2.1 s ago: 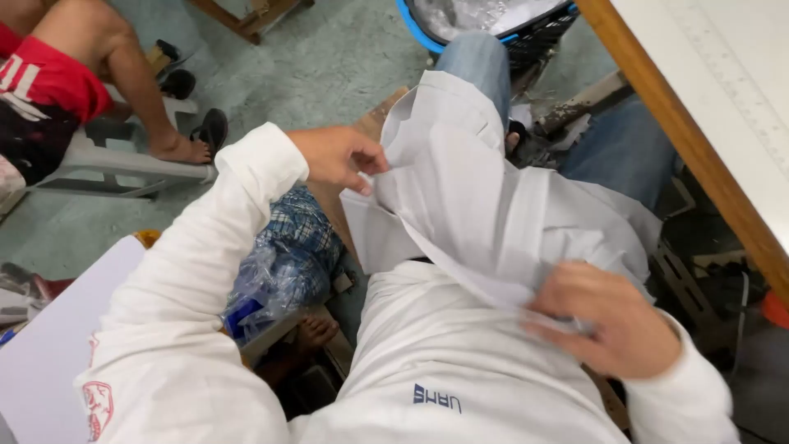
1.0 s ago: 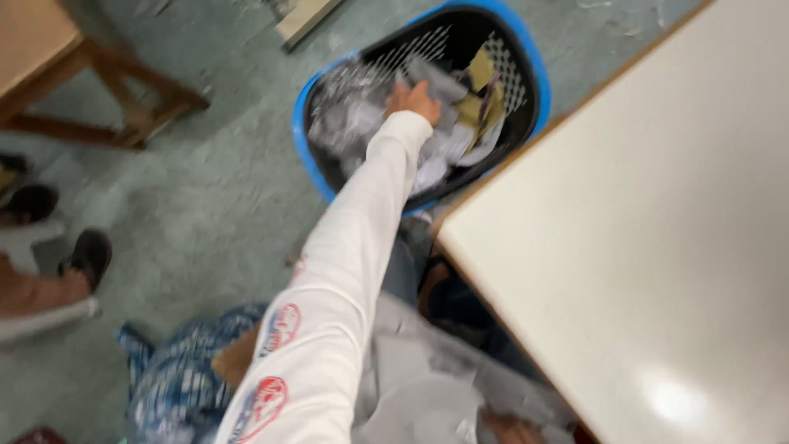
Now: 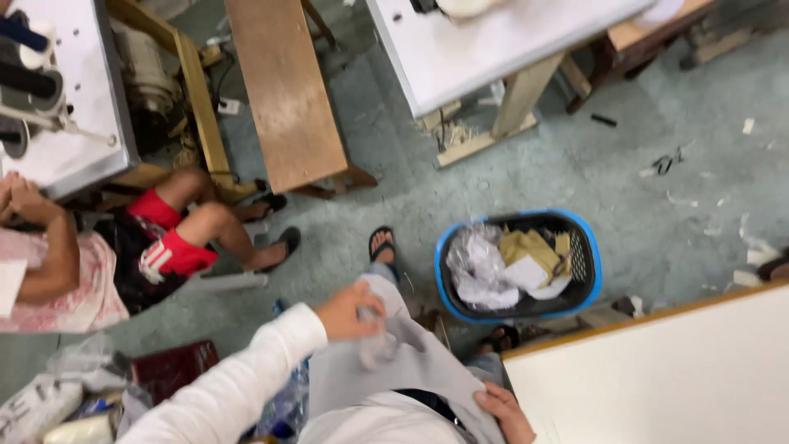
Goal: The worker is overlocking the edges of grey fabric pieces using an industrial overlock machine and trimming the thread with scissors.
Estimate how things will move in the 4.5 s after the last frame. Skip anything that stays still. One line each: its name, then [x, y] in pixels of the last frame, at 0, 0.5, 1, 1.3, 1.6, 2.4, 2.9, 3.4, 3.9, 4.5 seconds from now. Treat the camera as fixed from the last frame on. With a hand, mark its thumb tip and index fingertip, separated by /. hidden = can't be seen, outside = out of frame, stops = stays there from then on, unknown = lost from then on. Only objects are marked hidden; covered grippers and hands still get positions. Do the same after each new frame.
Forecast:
grey shirt with label and red stripe: [401, 364] [302, 168] outside outside outside outside outside outside outside outside
small grey fabric pieces: [376, 339] [221, 105] outside outside outside hidden hidden hidden hidden outside
left hand: [381, 330]/[384, 316] [194, 91]/[197, 66] outside outside outside outside outside outside outside outside
right hand: [475, 392]/[467, 383] [343, 204]/[331, 195] outside outside outside outside outside outside outside [398, 93]/[411, 115]

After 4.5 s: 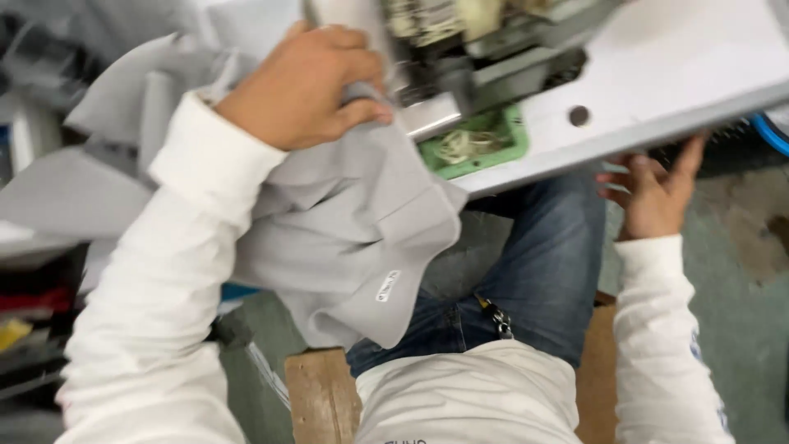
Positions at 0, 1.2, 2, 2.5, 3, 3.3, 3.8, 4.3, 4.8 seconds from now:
grey shirt with label and red stripe: [308, 210] [285, 245] [320, 208] [295, 155] [304, 203] [309, 185] [329, 190] [287, 159] [292, 153]
left hand: [389, 118]/[380, 94] [154, 228]/[140, 225] [303, 69]/[308, 41] [434, 172]/[409, 113] [323, 88]/[311, 41] [284, 147]/[264, 134] [407, 131]/[393, 131] [454, 149]/[432, 103] [478, 158]/[449, 88]
right hand: [638, 159]/[704, 130] [439, 271]/[432, 205] [418, 238]/[401, 226] [454, 196]/[434, 202] [400, 190]/[398, 186] [382, 203]/[388, 212] [445, 182]/[454, 198] [445, 155]/[422, 147] [462, 147]/[436, 148]

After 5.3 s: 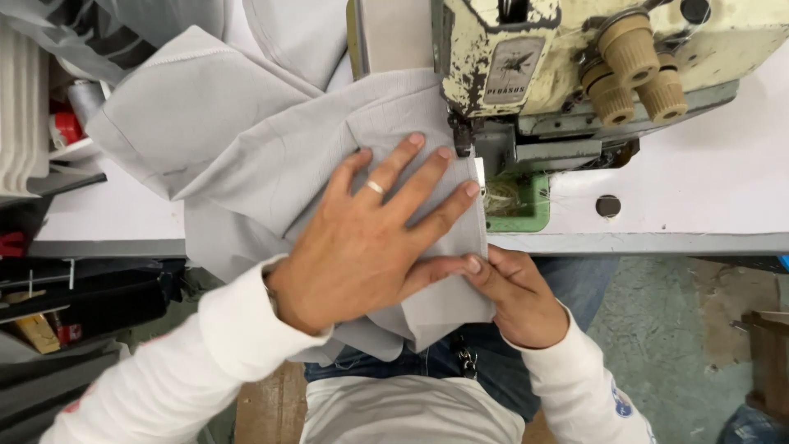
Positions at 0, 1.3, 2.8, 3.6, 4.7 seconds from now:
grey shirt with label and red stripe: [296, 185] [290, 153] [293, 145] stops
left hand: [477, 267]/[473, 188] [461, 229]/[454, 170] [452, 175]/[448, 104] [438, 122]/[435, 93] [441, 128]/[442, 54]
right hand: [470, 260]/[444, 265] [460, 236]/[430, 228] [462, 229]/[442, 238] [467, 231]/[442, 217] [463, 240]/[470, 270]

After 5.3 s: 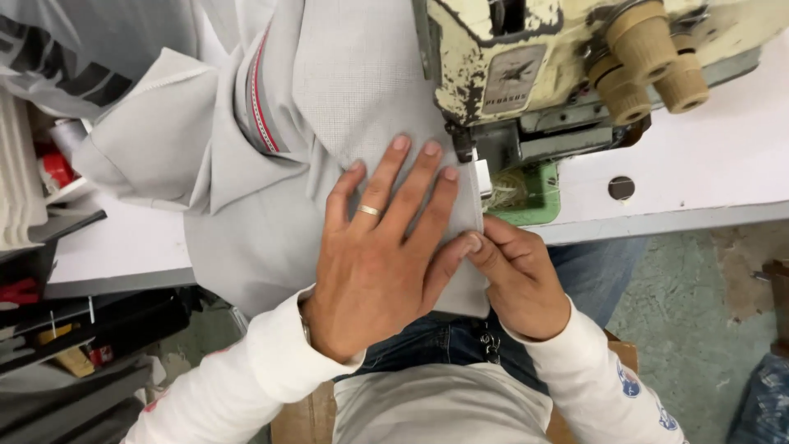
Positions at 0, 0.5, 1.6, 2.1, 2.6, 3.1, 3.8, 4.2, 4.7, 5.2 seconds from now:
grey shirt with label and red stripe: [302, 166] [306, 178] [305, 180] [310, 183] [291, 184] [301, 175] [291, 174] [295, 163] [286, 167] [287, 157]
left hand: [471, 234]/[455, 175] [310, 246]/[283, 212] [403, 228]/[406, 217] [480, 313]/[472, 239] [478, 312]/[451, 201] [350, 218]/[356, 188] [467, 271]/[458, 204] [469, 248]/[459, 172] [471, 255]/[456, 175] [456, 265]/[454, 214]
right hand: [471, 238]/[453, 248] [460, 240]/[473, 265] [502, 261]/[465, 232] [529, 236]/[476, 219] [466, 291]/[443, 285] [439, 257]/[434, 250] [461, 269]/[447, 222] [456, 245]/[468, 269] [456, 259]/[466, 288] [442, 249]/[431, 262]

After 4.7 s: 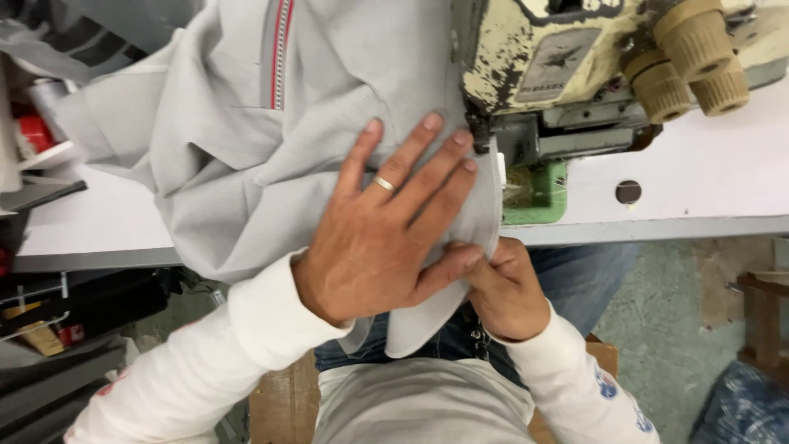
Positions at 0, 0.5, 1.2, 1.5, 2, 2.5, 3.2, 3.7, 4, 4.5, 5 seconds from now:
grey shirt with label and red stripe: [296, 148] [298, 137] [296, 126] [294, 121] [297, 123] [302, 125] [301, 117] [294, 111] [298, 111] [298, 130] [304, 133]
left hand: [486, 250]/[475, 168] [471, 261]/[471, 208] [455, 288]/[481, 189] [468, 292]/[492, 183] [492, 296]/[497, 182] [485, 298]/[495, 183] [472, 293]/[490, 181] [460, 280]/[486, 178] [458, 289]/[485, 190] [491, 297]/[495, 182] [495, 296]/[491, 189]
right hand: [464, 254]/[471, 285] [450, 243]/[437, 256] [451, 231]/[441, 243] [460, 226]/[444, 215] [460, 258]/[440, 233] [435, 264]/[438, 256] [425, 267]/[424, 293] [417, 263]/[423, 285] [422, 264]/[405, 267] [463, 247]/[453, 264] [475, 226]/[475, 252]

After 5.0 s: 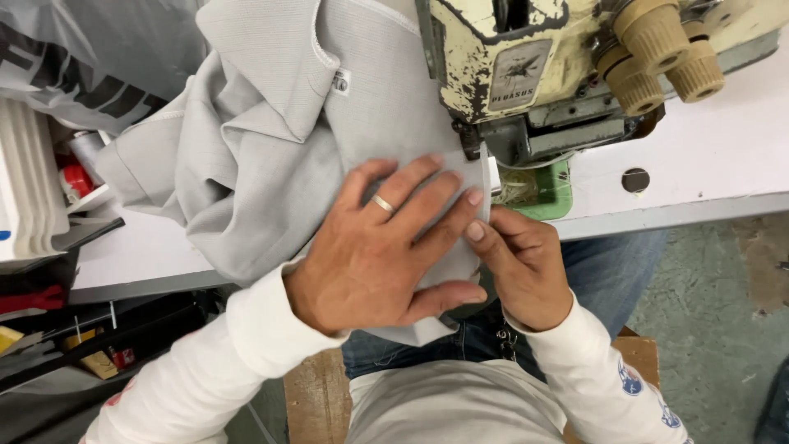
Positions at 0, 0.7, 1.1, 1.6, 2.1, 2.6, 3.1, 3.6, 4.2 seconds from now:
grey shirt with label and red stripe: [296, 154] [309, 155] [313, 157] [298, 166] [297, 165] [292, 158] [299, 158] stops
left hand: [486, 294]/[475, 190] [409, 233]/[442, 208] [413, 208]/[438, 191] [479, 327]/[469, 210] [477, 311]/[466, 187] [468, 268]/[465, 171] [449, 218]/[444, 185] [495, 290]/[459, 227] [478, 243]/[451, 183]
right hand: [470, 226]/[474, 251] [480, 248]/[478, 217] [462, 238]/[453, 205] [463, 278]/[464, 242] [483, 261]/[503, 290] [491, 270]/[484, 285] [485, 255]/[492, 274] [481, 301]/[461, 305] [490, 279]/[518, 297]

